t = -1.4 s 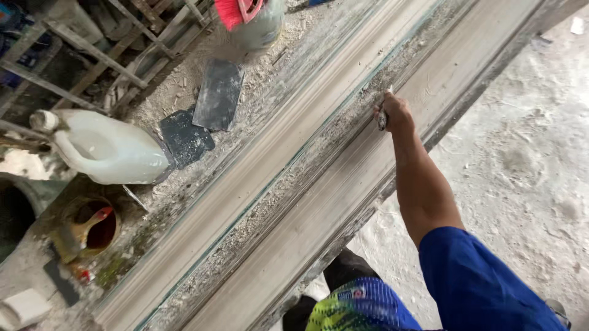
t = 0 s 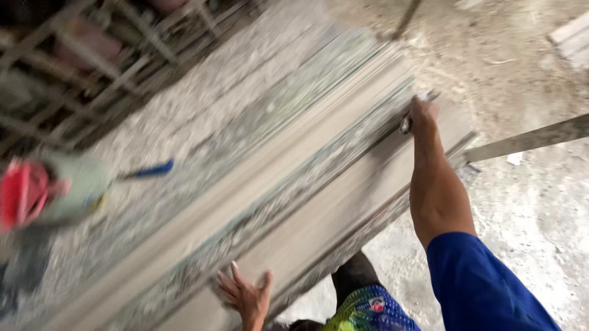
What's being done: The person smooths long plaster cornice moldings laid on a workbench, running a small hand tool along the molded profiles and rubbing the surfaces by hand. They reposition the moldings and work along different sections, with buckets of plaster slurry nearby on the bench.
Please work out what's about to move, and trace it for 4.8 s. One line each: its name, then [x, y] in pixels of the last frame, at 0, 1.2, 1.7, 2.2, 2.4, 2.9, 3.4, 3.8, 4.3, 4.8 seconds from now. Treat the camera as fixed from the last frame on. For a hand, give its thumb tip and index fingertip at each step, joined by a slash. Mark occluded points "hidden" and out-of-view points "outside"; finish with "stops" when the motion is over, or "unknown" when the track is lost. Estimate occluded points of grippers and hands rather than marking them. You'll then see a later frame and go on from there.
small metal hand scraper: [416, 112] [436, 119] [345, 168] [347, 151] [421, 88] [296, 187] [388, 109] [282, 187] [157, 267] outside
left hand: [269, 274]/[231, 268] [280, 260]/[240, 254] [270, 275]/[243, 274] [271, 282]/[247, 284] [272, 300]/[249, 305] [266, 259]/[243, 258] [262, 284]/[242, 286] [236, 300]/[216, 303] outside outside
right hand: [406, 93]/[401, 99] [420, 122]/[404, 117] [339, 172]/[325, 169] [334, 162]/[324, 162] [389, 108]/[387, 102] [288, 192]/[281, 193] [375, 123]/[374, 118] [274, 196]/[273, 186] [149, 279]/[151, 262] outside

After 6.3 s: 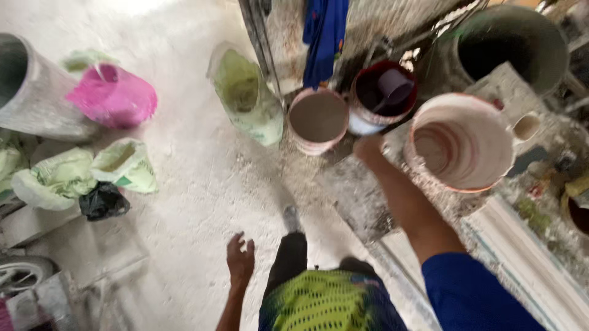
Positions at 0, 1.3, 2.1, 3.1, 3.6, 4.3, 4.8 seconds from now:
small metal hand scraper: [368, 147] [374, 283] [481, 324] [453, 277] [431, 253] outside outside
left hand: [251, 240]/[241, 232] [283, 212]/[281, 208] [395, 275]/[395, 253] [392, 303]/[384, 248] [386, 303]/[380, 251] [374, 305]/[377, 255] [334, 248]/[365, 248]
right hand: [343, 162]/[345, 162] [364, 281]/[366, 281] [483, 324]/[483, 308] [449, 269]/[440, 255] [431, 244]/[420, 235] outside outside

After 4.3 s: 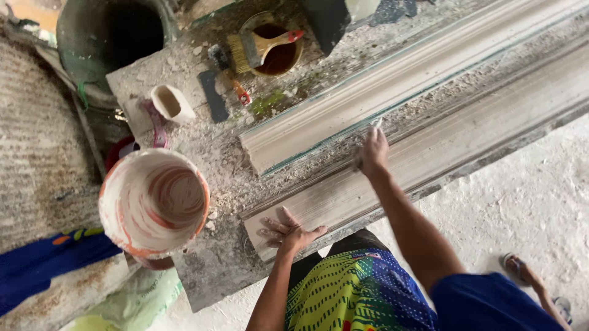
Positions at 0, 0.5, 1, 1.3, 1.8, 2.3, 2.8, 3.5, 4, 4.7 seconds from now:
small metal hand scraper: [369, 143] [362, 139] [358, 141] [443, 97] [423, 107] [390, 123] [465, 76] [482, 67] [584, 17] [580, 24]
left hand: [321, 238]/[282, 217] [262, 264]/[276, 223] [253, 266]/[263, 227] [249, 267]/[259, 232] [252, 264]/[245, 238] [289, 221]/[267, 225] [312, 208]/[273, 196] [400, 186]/[356, 173] [453, 145]/[403, 135] [441, 153]/[394, 141]
right hand: [367, 130]/[361, 132] [365, 121]/[369, 122] [370, 119]/[383, 115] [446, 82]/[437, 90] [423, 92]/[425, 100] [405, 106]/[401, 105] [467, 53]/[467, 57] [496, 38]/[506, 34] outside/[580, 6] [572, 11]/[569, 19]

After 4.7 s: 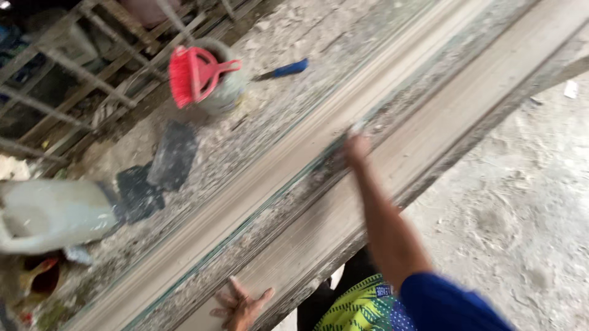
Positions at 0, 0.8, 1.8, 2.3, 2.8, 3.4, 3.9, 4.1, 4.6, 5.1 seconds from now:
small metal hand scraper: [352, 143] [442, 63] outside [518, 8] [496, 4] [493, 6] [486, 6] [495, 8] outside outside
left hand: [270, 286]/[229, 281] [335, 152]/[291, 147] [415, 73]/[368, 61] [492, 20]/outside [492, 27]/[448, 5] [492, 27]/[446, 5] [489, 30]/[444, 8] [490, 30]/[444, 9] [492, 25]/[445, 7] [491, 76]/[458, 69]
right hand: [340, 136]/[344, 139] [435, 47]/[437, 53] outside outside/[495, 13] outside/[485, 14] outside/[482, 16] outside/[473, 17] outside/[471, 11] outside/[488, 8] outside

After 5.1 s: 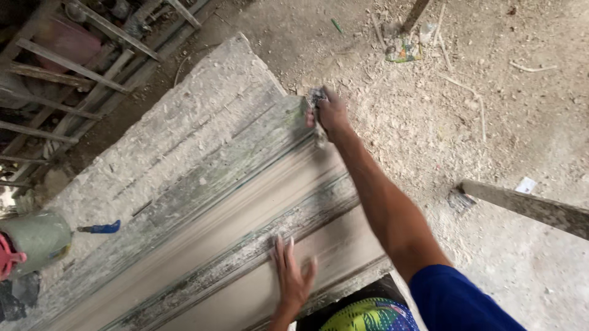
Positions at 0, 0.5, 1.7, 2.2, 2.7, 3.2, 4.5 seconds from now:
small metal hand scraper: [319, 118] [313, 96] [328, 86] [322, 133] [323, 128] [309, 134] [363, 106]
left hand: [315, 256]/[290, 235] [324, 269]/[300, 247] [330, 259]/[305, 236] [260, 247]/[239, 243] [202, 243]/[183, 261] [189, 247]/[183, 268] [191, 246]/[183, 270]
right hand: [316, 100]/[317, 82] [300, 83]/[307, 74] [313, 76]/[321, 84] [296, 140]/[294, 130] [303, 131]/[307, 125] [294, 136]/[296, 129] [336, 122]/[341, 116]

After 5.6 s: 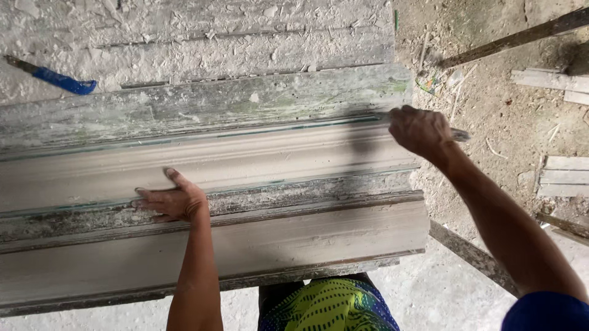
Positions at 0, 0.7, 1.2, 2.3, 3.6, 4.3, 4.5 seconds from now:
small metal hand scraper: [425, 127] [508, 125] [429, 128] [396, 123] [229, 108] [263, 108] [156, 114]
left hand: [167, 169]/[137, 191] [169, 169]/[138, 191] [168, 168]/[135, 192] [172, 166]/[142, 188] [180, 158]/[147, 179] [210, 152]/[176, 176] [217, 170]/[184, 175]
right hand: [394, 122]/[400, 121] [462, 121]/[474, 126] [410, 123]/[415, 121] [376, 132]/[364, 121] [212, 126]/[223, 121] [242, 122]/[244, 113] [132, 132]/[137, 124]

